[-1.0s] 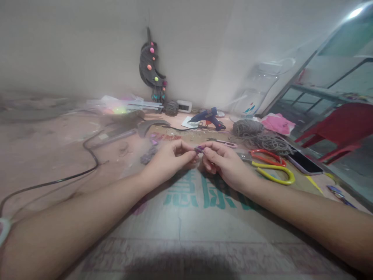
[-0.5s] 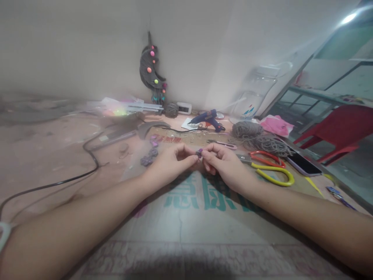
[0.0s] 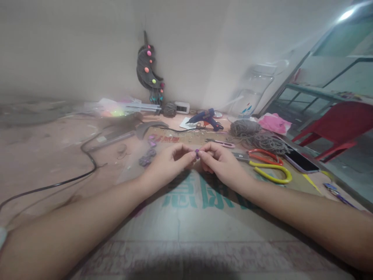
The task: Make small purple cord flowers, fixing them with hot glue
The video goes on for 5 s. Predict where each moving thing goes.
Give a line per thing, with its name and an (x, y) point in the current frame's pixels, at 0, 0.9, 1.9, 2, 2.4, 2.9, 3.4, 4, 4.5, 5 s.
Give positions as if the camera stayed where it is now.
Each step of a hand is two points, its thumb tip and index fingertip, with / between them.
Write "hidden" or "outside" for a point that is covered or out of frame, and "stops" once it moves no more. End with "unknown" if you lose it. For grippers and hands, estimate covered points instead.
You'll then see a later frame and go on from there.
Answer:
left hand: (197, 153)/(194, 159) (189, 142)/(190, 152) (195, 156)/(191, 160) (195, 156)/(192, 161) (195, 158)/(193, 162) (196, 153)/(194, 158) (196, 152)/(194, 158) (185, 141)/(182, 156) (194, 153)/(188, 158) (197, 155)/(197, 157)

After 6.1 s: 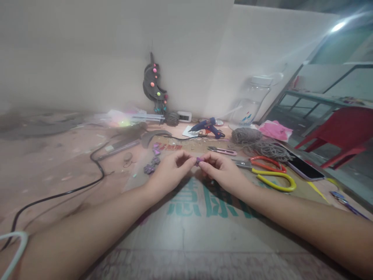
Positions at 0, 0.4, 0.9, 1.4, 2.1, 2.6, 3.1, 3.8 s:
left hand: (197, 159)/(196, 165) (190, 150)/(190, 156) (186, 148)/(189, 162) (193, 156)/(192, 162) (194, 158)/(190, 163) (194, 157)/(193, 162) (196, 159)/(199, 163) (196, 159)/(196, 168)
right hand: (197, 163)/(199, 165) (199, 161)/(202, 164) (199, 162)/(202, 164) (200, 161)/(202, 163) (201, 160)/(204, 163) (214, 150)/(212, 155) (203, 160)/(203, 165) (203, 158)/(204, 165)

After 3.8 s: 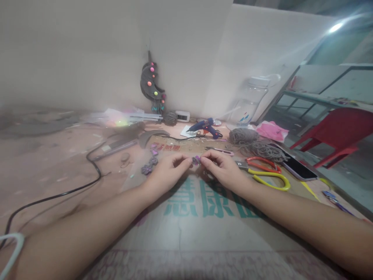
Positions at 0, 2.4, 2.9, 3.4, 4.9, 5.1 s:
blue hot glue gun: (205, 125) (206, 124) (231, 147) (230, 162) (225, 168) (226, 167)
right hand: (200, 158)/(201, 166) (207, 132)/(210, 130) (221, 154)/(219, 156) (220, 168)/(220, 168) (215, 173)/(225, 176) (216, 173)/(224, 175)

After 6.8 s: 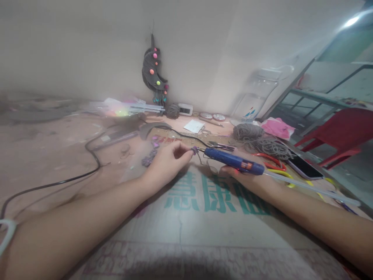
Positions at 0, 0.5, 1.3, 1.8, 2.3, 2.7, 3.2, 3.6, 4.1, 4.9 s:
small purple flower with grey cord: (194, 150) (194, 150) (196, 151) (197, 152) (196, 151) (196, 151) (199, 155) (198, 154) (197, 151) (200, 156)
blue hot glue gun: (232, 161) (232, 161) (240, 132) (211, 117) stops
left hand: (194, 153)/(191, 157) (194, 153)/(190, 157) (195, 154)/(192, 158) (196, 154)/(192, 159) (195, 153)/(192, 158) (194, 153)/(191, 156) (197, 157)/(193, 161) (196, 157)/(193, 160) (195, 153)/(192, 157) (197, 159)/(195, 163)
right hand: (221, 166)/(227, 168) (221, 166)/(228, 168) (230, 140)/(229, 135) (209, 122)/(212, 121) (219, 126)/(220, 122) (197, 163)/(204, 153) (209, 156)/(208, 158) (205, 161)/(206, 148) (201, 162)/(209, 155) (208, 155)/(206, 157)

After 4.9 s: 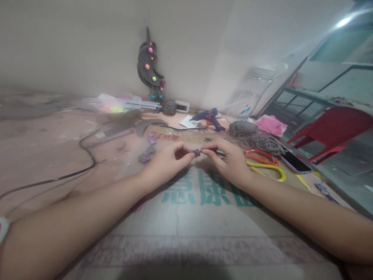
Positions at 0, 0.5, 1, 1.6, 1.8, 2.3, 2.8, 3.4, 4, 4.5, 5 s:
left hand: (194, 155)/(191, 159) (195, 155)/(194, 157) (195, 153)/(193, 158) (193, 150)/(190, 154) (193, 151)/(190, 155) (193, 151)/(191, 155) (192, 150)/(190, 155) (194, 154)/(192, 159) (196, 155)/(192, 159) (199, 155)/(199, 157) (197, 156)/(197, 160)
right hand: (204, 151)/(202, 153) (202, 151)/(201, 155) (202, 152)/(198, 147) (209, 148)/(206, 152) (212, 148)/(210, 157) (209, 151)/(206, 154) (196, 162)/(197, 143) (203, 154)/(202, 156) (199, 149)/(201, 155) (198, 151)/(202, 157) (198, 152)/(200, 159)

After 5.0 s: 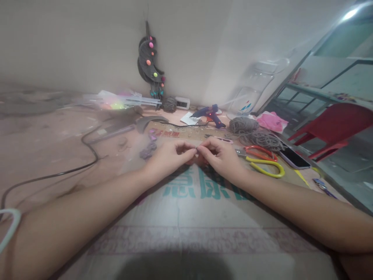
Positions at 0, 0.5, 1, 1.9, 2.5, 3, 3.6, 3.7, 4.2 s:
left hand: (197, 152)/(197, 156) (198, 153)/(198, 154) (198, 150)/(196, 155) (199, 150)/(196, 153) (189, 138)/(189, 146) (194, 145)/(193, 151) (196, 148)/(193, 156) (196, 147)/(193, 155) (189, 137)/(193, 145)
right hand: (198, 148)/(201, 154) (198, 149)/(201, 155) (206, 142)/(200, 149) (196, 148)/(200, 149) stops

